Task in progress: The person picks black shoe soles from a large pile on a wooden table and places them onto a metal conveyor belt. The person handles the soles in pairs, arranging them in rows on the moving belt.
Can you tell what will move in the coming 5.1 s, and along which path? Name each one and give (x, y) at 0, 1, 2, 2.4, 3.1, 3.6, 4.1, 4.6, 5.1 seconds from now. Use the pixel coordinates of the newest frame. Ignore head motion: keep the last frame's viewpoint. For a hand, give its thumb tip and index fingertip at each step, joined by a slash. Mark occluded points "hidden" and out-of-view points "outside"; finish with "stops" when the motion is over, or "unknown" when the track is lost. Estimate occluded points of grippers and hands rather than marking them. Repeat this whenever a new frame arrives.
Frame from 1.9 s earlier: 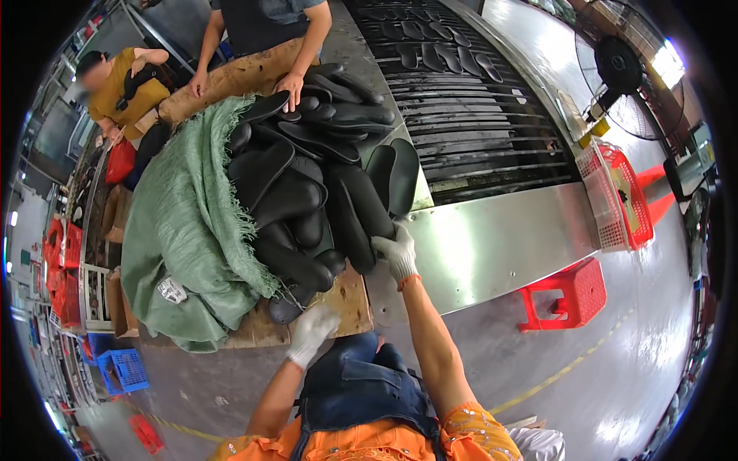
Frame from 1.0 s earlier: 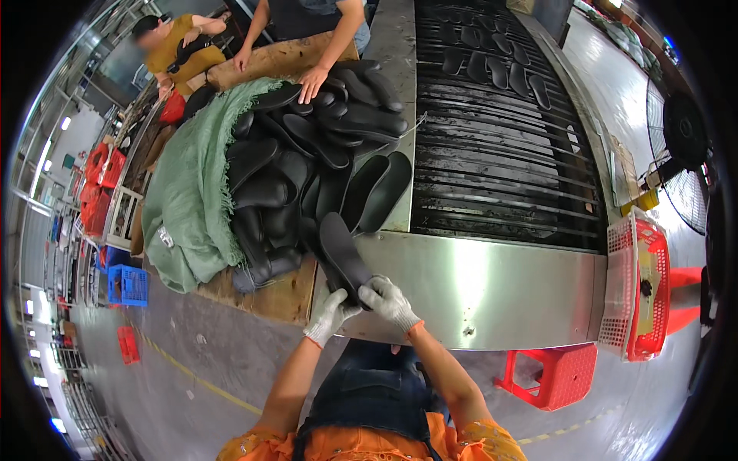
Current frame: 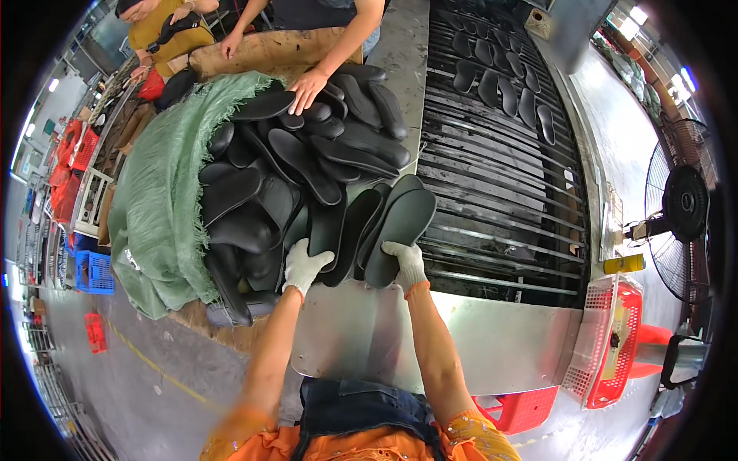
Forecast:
black shoe sole: (326, 225) (455, 245) (486, 226) (445, 224) (471, 214) (469, 198) stops
black shoe sole: (352, 234) (454, 263) (459, 222) (458, 232) (501, 209) stops
black shoe sole: (385, 213) (471, 235) (492, 234) (499, 225) (522, 211) stops
black shoe sole: hidden (479, 245) (531, 235) (531, 235) (561, 237) (551, 236) (529, 231) stops
black shoe sole: (399, 236) (494, 265) (562, 240) stops
left hand: (331, 256)/(316, 240) (423, 281)/(416, 259) (446, 262)/(439, 250) (408, 264)/(398, 252) (435, 243)/(428, 234) (443, 250)/(436, 241) (299, 274)/(285, 268) (251, 288)/(222, 280) (280, 321)/(254, 309)
right hand: (383, 246)/(387, 237) (458, 284)/(453, 269) (474, 262)/(491, 240) (470, 241)/(491, 224) (547, 259)/(559, 247) (545, 260)/(555, 249) (380, 264)/(377, 248) (240, 188)/(249, 154) (323, 295)/(316, 274)

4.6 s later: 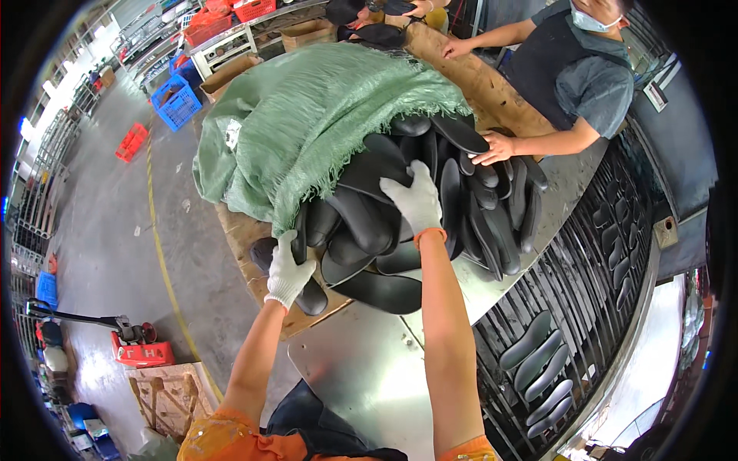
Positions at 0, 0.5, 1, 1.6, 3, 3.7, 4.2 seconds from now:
black shoe sole: (286, 274) (286, 274) (286, 274) (286, 274) (286, 274) (286, 268) (339, 369)
black shoe sole: hidden hidden hidden hidden (399, 365) (396, 370) (421, 394)
left hand: (312, 262)/(293, 232) (312, 308)/(295, 276) (316, 332)/(302, 295) (324, 352)/(316, 319) (358, 362)/(360, 352) (313, 303)/(288, 261) (319, 404)/(329, 357)
right hand: (387, 183)/(415, 162) (368, 321)/(374, 299) (370, 346)/(385, 329) (354, 354)/(384, 326) (390, 384)/(389, 358) (386, 382)/(392, 358) (402, 404)/(406, 379)

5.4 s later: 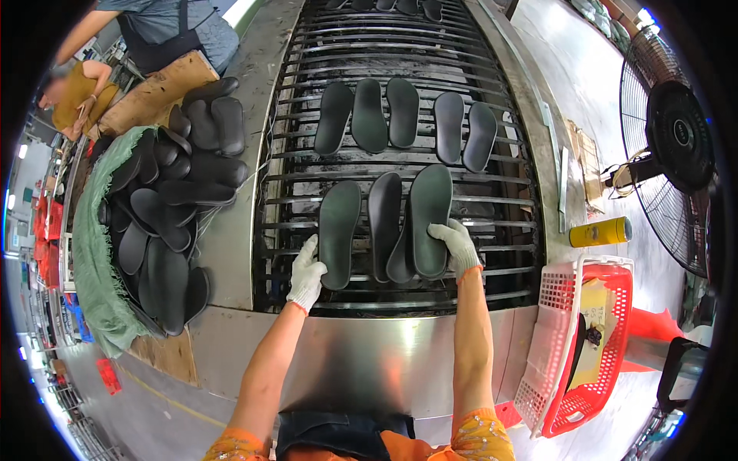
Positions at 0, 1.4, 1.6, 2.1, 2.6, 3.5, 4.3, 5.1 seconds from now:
black shoe sole: (338, 234) (336, 137) stops
black shoe sole: (384, 225) (372, 123) stops
black shoe sole: (401, 248) (405, 127) stops
black shoe sole: (413, 230) (442, 130) stops
black shoe sole: (430, 219) (476, 142) stops
black shoe sole: hidden hidden hidden hidden hidden (201, 189) (201, 189) (218, 218)
black shoe sole: hidden hidden hidden hidden hidden hidden (222, 321) (264, 322)
black shoe sole: hidden hidden hidden hidden hidden (202, 314) (248, 292) (291, 288)
black shoe sole: hidden hidden hidden hidden hidden (225, 302) (258, 294) (309, 293)
left hand: (324, 269)/(318, 235) (264, 296)/(258, 281) (194, 296)/(181, 283) (189, 296)/(183, 292) (205, 314)/(204, 314) (208, 327)/(214, 322) (189, 263)/(180, 251) (199, 270)/(199, 254)
right hand: (432, 228)/(431, 223) (372, 262)/(375, 243) (277, 295)/(276, 282) (214, 289)/(223, 284) (216, 324)/(216, 282) (238, 316)/(242, 305) (264, 317)/(264, 294) (311, 320)/(312, 294)

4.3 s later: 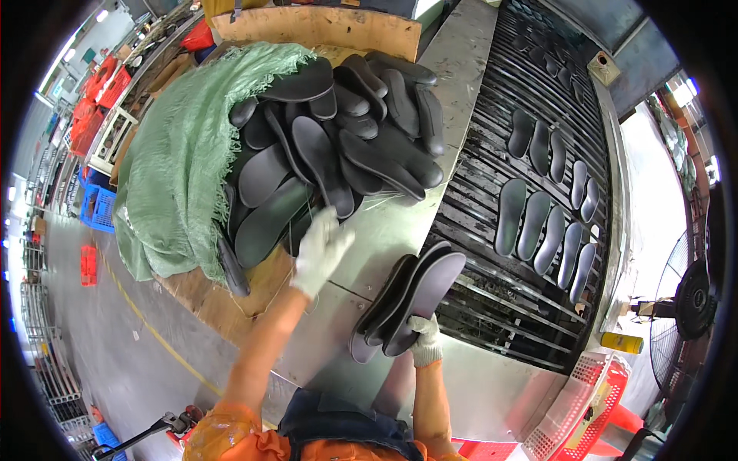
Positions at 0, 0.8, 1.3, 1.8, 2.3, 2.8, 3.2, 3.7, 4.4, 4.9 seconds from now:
black shoe sole: hidden (350, 218) (387, 225) (416, 233) (501, 286) (477, 274) (477, 268) (496, 210) stops
black shoe sole: (382, 165) (396, 207) (414, 214) (425, 259) (510, 292) (528, 223) stops
black shoe sole: (378, 317) (423, 330) (428, 342) (476, 328) (526, 313) (542, 254) stops
black shoe sole: (404, 294) (447, 307) (452, 319) (497, 308) (543, 293) (543, 296) (564, 289) (565, 280) (560, 256) (560, 256)
black shoe sole: (426, 302) (466, 317) (470, 327) (508, 318) (547, 300) (552, 312) (577, 272) stops
left hand: (344, 235)/(325, 213) (336, 243)/(337, 225) (371, 246)/(371, 230) (405, 245)/(399, 228) (481, 293)/(477, 279) (456, 279)/(453, 268) (445, 282)/(442, 262) (416, 315)/(422, 308) (423, 320)/(427, 317) (428, 322)/(430, 317)
right hand: (407, 322)/(404, 297) (441, 335)/(444, 313) (446, 343)/(447, 320) (479, 333)/(480, 313) (528, 309)/(529, 298) (541, 325)/(546, 322) (526, 301)/(541, 288) (536, 279)/(549, 273) (506, 190)/(515, 181) (442, 198)/(449, 183)

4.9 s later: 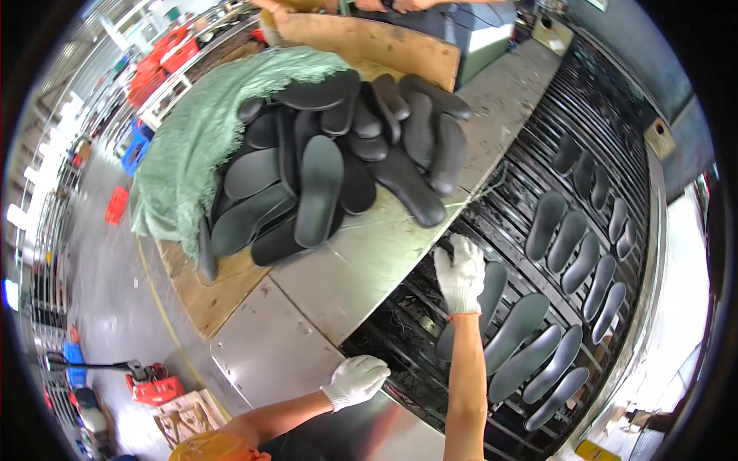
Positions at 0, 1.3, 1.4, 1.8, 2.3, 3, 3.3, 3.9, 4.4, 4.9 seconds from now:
black shoe sole: hidden (290, 150) (283, 158) (230, 196) (246, 206) (256, 258) (274, 332) (467, 357) (452, 353) (468, 350)
black shoe sole: (318, 191) (322, 165) (316, 175) (262, 212) (277, 230) (291, 274) (302, 343) (476, 368) (498, 351) (498, 351)
black shoe sole: hidden (261, 233) (261, 233) (261, 233) (288, 221) (300, 288) (317, 362) (438, 378) (512, 375) (512, 375)
black shoe sole: hidden hidden hidden (341, 219) hidden hidden hidden (504, 385) (541, 382) (541, 382)
black shoe sole: (354, 179) (371, 174) (364, 183) (356, 260) (323, 249) (327, 294) (348, 367) (515, 411) (526, 420) (545, 414)
left hand: (382, 376)/(385, 372) (311, 187)/(303, 176) (303, 196)/(298, 185) (246, 242)/(258, 223) (258, 248)/(262, 232) (267, 306)/(279, 276) (280, 372)/(295, 350) (438, 377)/(442, 355) (425, 356)/(425, 341) (441, 353)/(434, 336)
right hand: (440, 249)/(454, 235) (356, 194)/(377, 186) (353, 200)/(370, 190) (341, 274)/(353, 260) (312, 262)/(327, 251) (315, 315)/(328, 293) (334, 380)/(348, 363) (489, 412)/(502, 400) (509, 420)/(516, 414) (540, 419)/(542, 414)

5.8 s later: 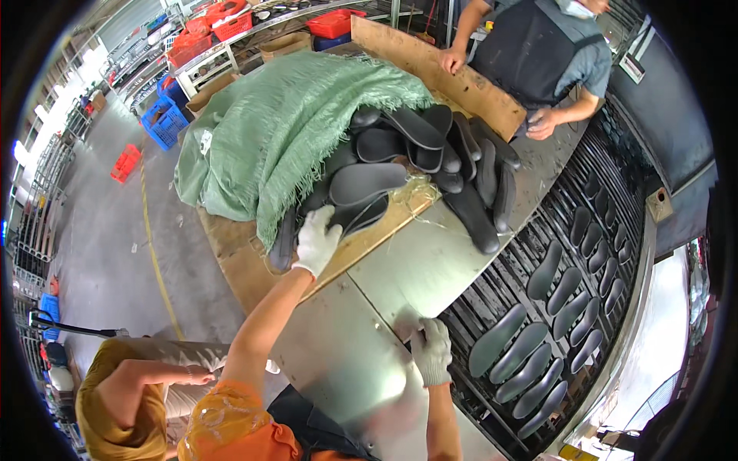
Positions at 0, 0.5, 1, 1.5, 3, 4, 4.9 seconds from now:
bunch of black shoe soles: hidden (326, 183) (334, 220) (341, 304) (383, 343) (377, 351) (372, 360)
black shoe sole: hidden hidden (313, 195) (329, 269) (339, 290) (339, 301) (340, 316)
left hand: (336, 229)/(330, 211) (317, 170)/(296, 153) (325, 198)/(307, 174) (340, 276)/(326, 245) (354, 357)/(349, 338) (322, 310)/(317, 292) (329, 331)/(332, 311)
right hand: (417, 330)/(421, 319) (340, 144)/(348, 140) (335, 163)/(350, 161) (355, 241)/(367, 228) (371, 364)/(381, 356) (363, 365)/(382, 355) (366, 372)/(379, 363)

